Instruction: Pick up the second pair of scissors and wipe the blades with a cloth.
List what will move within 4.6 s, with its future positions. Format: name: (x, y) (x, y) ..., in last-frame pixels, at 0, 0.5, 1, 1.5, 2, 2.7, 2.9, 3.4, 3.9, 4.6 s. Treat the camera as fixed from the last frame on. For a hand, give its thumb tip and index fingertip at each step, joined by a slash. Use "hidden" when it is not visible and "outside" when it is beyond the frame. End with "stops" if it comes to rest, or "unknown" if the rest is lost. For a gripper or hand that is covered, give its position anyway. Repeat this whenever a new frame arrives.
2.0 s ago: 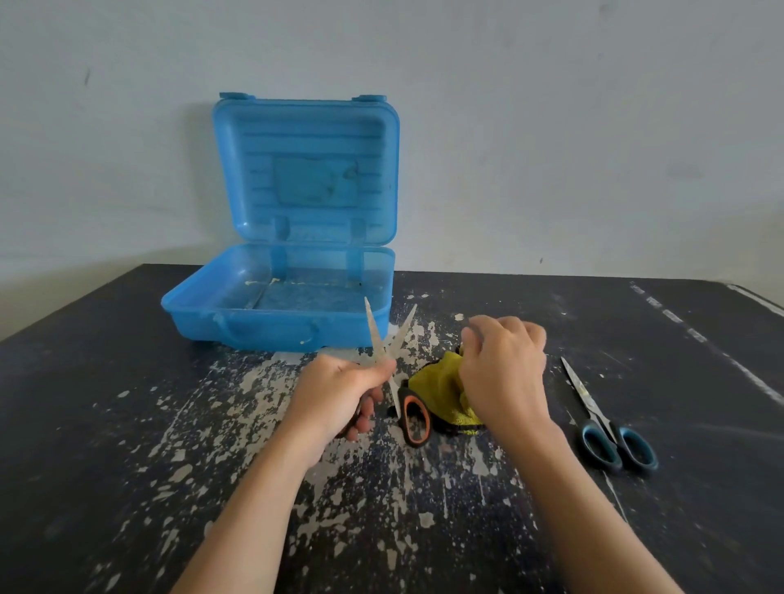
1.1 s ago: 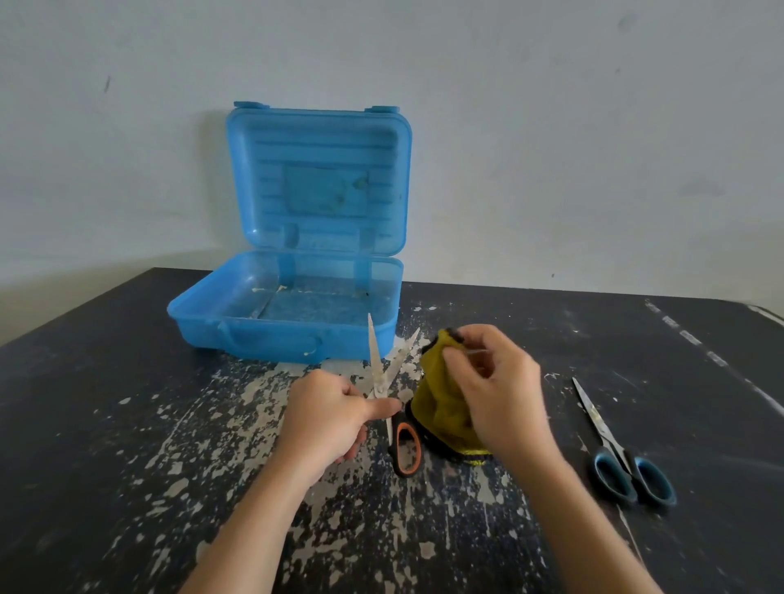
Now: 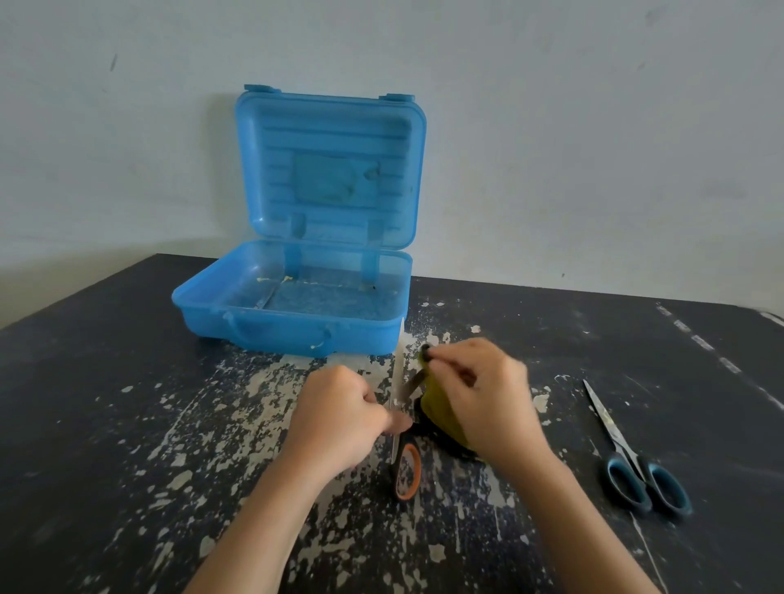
orange and black handled scissors: (397, 407) (389, 405) (394, 409) (397, 407) (400, 417) (399, 410) (384, 397) (394, 411) (387, 403) (392, 440)
yellow cloth with black trim: (443, 410) (457, 408) (512, 415) (450, 400) (441, 405) (453, 408) (440, 404) (442, 403) (458, 405) (484, 408)
left hand: (417, 412)/(369, 428) (412, 409)/(368, 432) (409, 406)/(376, 423) (416, 418)/(383, 436) (421, 422)/(380, 439) (418, 414)/(374, 433) (403, 404)/(373, 423) (414, 420)/(379, 438) (407, 412)/(372, 429) (391, 431)/(365, 431)
right hand: (436, 355)/(421, 346) (492, 346)/(478, 346) (415, 383)/(400, 364) (477, 343)/(464, 333) (455, 356)/(459, 393) (486, 356)/(471, 368) (438, 354)/(429, 336) (463, 357)/(446, 351) (476, 355)/(479, 337) (376, 405)/(363, 388)

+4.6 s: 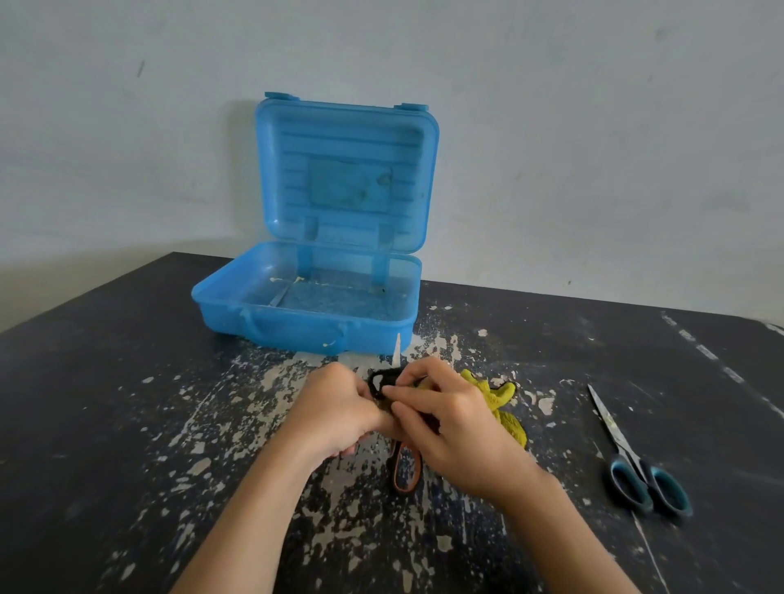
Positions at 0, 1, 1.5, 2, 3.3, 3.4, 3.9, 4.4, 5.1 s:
orange and black handled scissors: (402, 435) (402, 464) (411, 427) (419, 432) (403, 410) (395, 396) (396, 412) (397, 394) (399, 407)
yellow cloth with black trim: (494, 404) (502, 399) (470, 412) (457, 409) (485, 401) (492, 392) (497, 414) (518, 418) (504, 418)
left hand: (401, 426)/(376, 426) (434, 462)/(389, 440) (436, 464)/(394, 446) (446, 470)/(399, 454) (428, 454)/(395, 419) (422, 443)/(390, 413) (367, 321)/(392, 394) (344, 320)/(385, 393) (342, 317)/(391, 388)
right hand: (389, 400)/(376, 384) (400, 391)/(385, 392) (493, 352)/(479, 356) (463, 359)/(440, 346) (514, 329)/(503, 316) (518, 314)/(509, 298) (403, 396)/(389, 395) (418, 375)/(403, 360) (409, 400)/(389, 389)

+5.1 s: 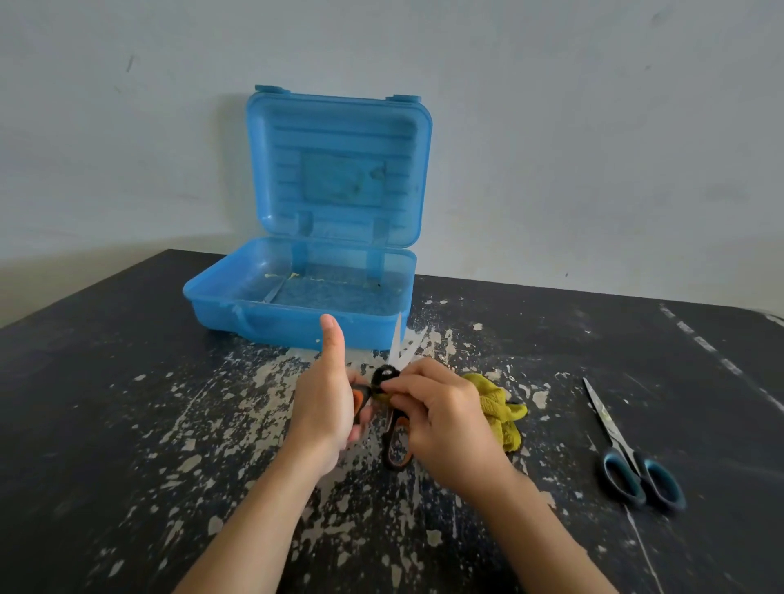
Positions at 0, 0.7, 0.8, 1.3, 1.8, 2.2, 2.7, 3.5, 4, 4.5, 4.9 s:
orange and black handled scissors: (390, 402) (396, 404) (392, 403) (386, 382) (402, 387) (402, 411) (404, 404) (399, 381) (370, 343) (415, 315) (374, 340)
yellow cloth with black trim: (495, 412) (425, 408) (502, 417) (507, 408) (448, 387) (497, 402) (463, 396) (462, 399) (531, 409) stops
left hand: (330, 312)/(382, 383) (349, 318)/(382, 387) (340, 315)/(377, 385) (342, 318)/(371, 385) (428, 408)/(390, 409) (423, 423)/(379, 425) (430, 418)/(388, 425) (420, 391)/(381, 411) (362, 315)/(404, 380) (358, 338)/(348, 353) (385, 349)/(401, 371)
right hand: (399, 395)/(380, 384) (420, 378)/(401, 373) (404, 388)/(384, 383) (418, 395)/(391, 396) (445, 357)/(445, 321) (418, 395)/(395, 367) (485, 346)/(464, 322) (496, 363)/(474, 364) (351, 398)/(370, 380) (435, 341)/(443, 390) (421, 361)/(411, 390)

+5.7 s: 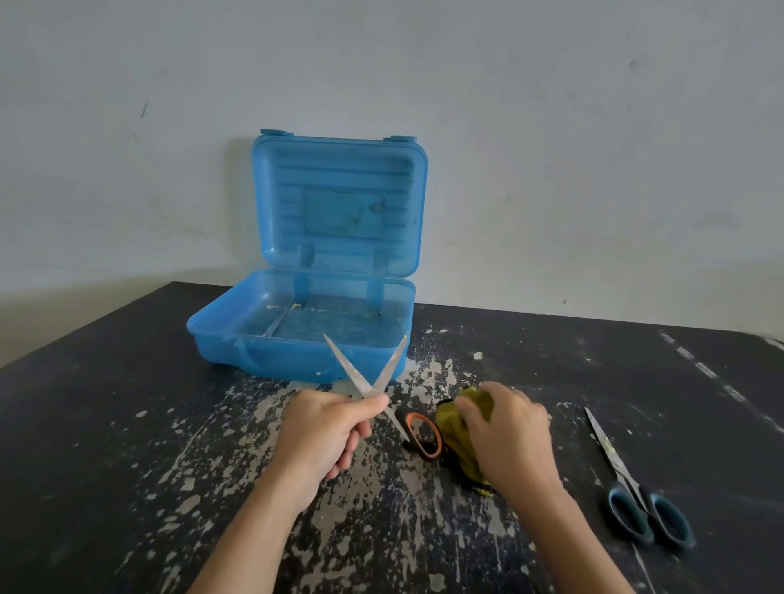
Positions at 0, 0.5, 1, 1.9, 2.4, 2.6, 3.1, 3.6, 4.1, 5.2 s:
orange and black handled scissors: (374, 394) (384, 409) (398, 426) (392, 430) (389, 423) (389, 424) (392, 422) (394, 431) (397, 429) (400, 427)
yellow cloth with black trim: (459, 435) (494, 441) (462, 432) (500, 448) (408, 430) (408, 428) (466, 433) (446, 444) (453, 438) (463, 442)
left hand: (387, 394)/(367, 434) (393, 419)/(379, 453) (411, 426)/(377, 462) (411, 429)/(375, 443) (401, 421)/(366, 444) (405, 428)/(370, 442) (406, 428)/(373, 441) (412, 434)/(367, 446) (413, 429)/(370, 445) (416, 433)/(378, 446)
right hand: (464, 391)/(476, 386) (392, 412)/(383, 401) (487, 370)/(474, 366) (411, 412)/(398, 404) (410, 414)/(393, 396) (415, 410)/(404, 388) (486, 362)/(472, 350) (467, 394)/(452, 410) (469, 377)/(449, 371) (484, 379)/(471, 367)

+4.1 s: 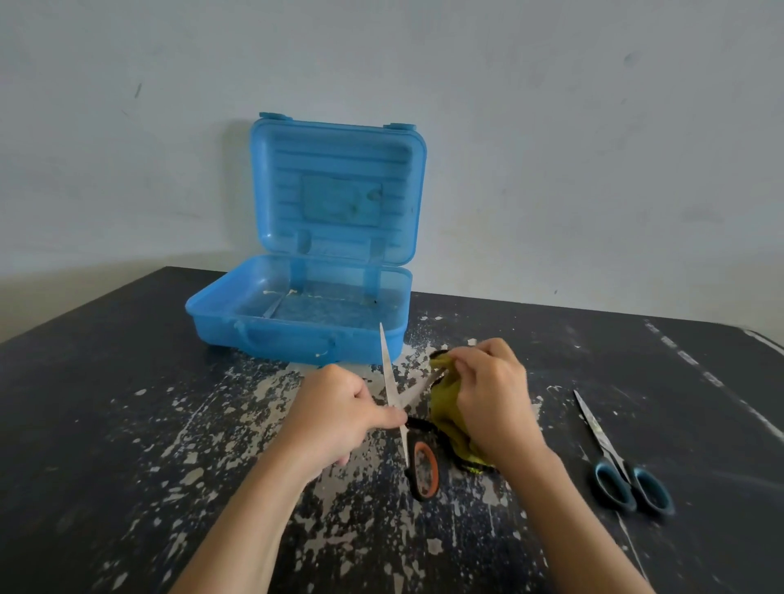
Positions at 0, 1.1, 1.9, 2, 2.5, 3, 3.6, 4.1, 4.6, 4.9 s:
orange and black handled scissors: (397, 405) (400, 403) (393, 374) (397, 375) (378, 357) (369, 370) (373, 379) (370, 388) (362, 390) (362, 378)
yellow cloth with black trim: (452, 410) (461, 416) (461, 433) (461, 432) (492, 427) (447, 417) (490, 434) (422, 397) (474, 438) (460, 427)
left hand: (412, 405)/(371, 420) (415, 409)/(378, 421) (390, 388)/(384, 387) (387, 383)/(372, 363) (329, 342)/(386, 357) (329, 339)/(366, 346) (369, 337)/(378, 400) (360, 333)/(356, 382) (359, 337)/(360, 374) (345, 330)/(346, 374)
right hand: (466, 358)/(447, 352) (480, 360)/(468, 350) (415, 400)/(409, 396) (419, 391)/(411, 386) (396, 385)/(389, 363) (444, 364)/(431, 358) (385, 369)/(372, 360) (425, 358)/(418, 335) (405, 415)/(396, 383) (448, 388)/(435, 376)

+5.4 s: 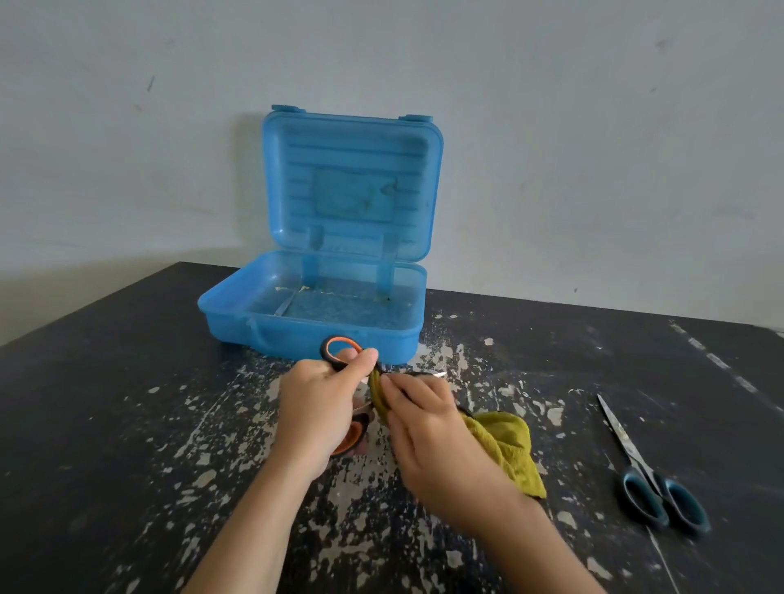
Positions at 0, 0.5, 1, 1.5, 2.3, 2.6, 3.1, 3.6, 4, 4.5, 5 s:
orange and black handled scissors: (368, 397) (391, 408) (371, 395) (397, 401) (362, 393) (391, 397) (380, 394) (379, 401) (398, 408) (386, 390) (390, 386)
yellow cloth with black trim: (500, 447) (464, 444) (500, 445) (456, 407) (486, 458) (516, 457) (502, 460) (508, 452) (465, 459) (520, 456) (485, 440)
left hand: (374, 343)/(349, 400) (388, 350)/(370, 399) (383, 342)/(353, 392) (395, 344)/(375, 397) (371, 342)/(364, 386) (378, 340)/(375, 385) (380, 342)/(370, 389) (391, 342)/(364, 399) (397, 350)/(381, 405) (387, 343)/(375, 385) (376, 333)/(375, 386)
right hand: (392, 411)/(378, 380) (457, 402)/(455, 425) (402, 412)/(384, 377) (460, 343)/(436, 338) (385, 432)/(367, 393) (427, 386)/(419, 362) (408, 401)/(398, 382) (404, 399)/(386, 374) (459, 395)/(435, 397) (423, 391)/(399, 369) (500, 359)/(476, 345)

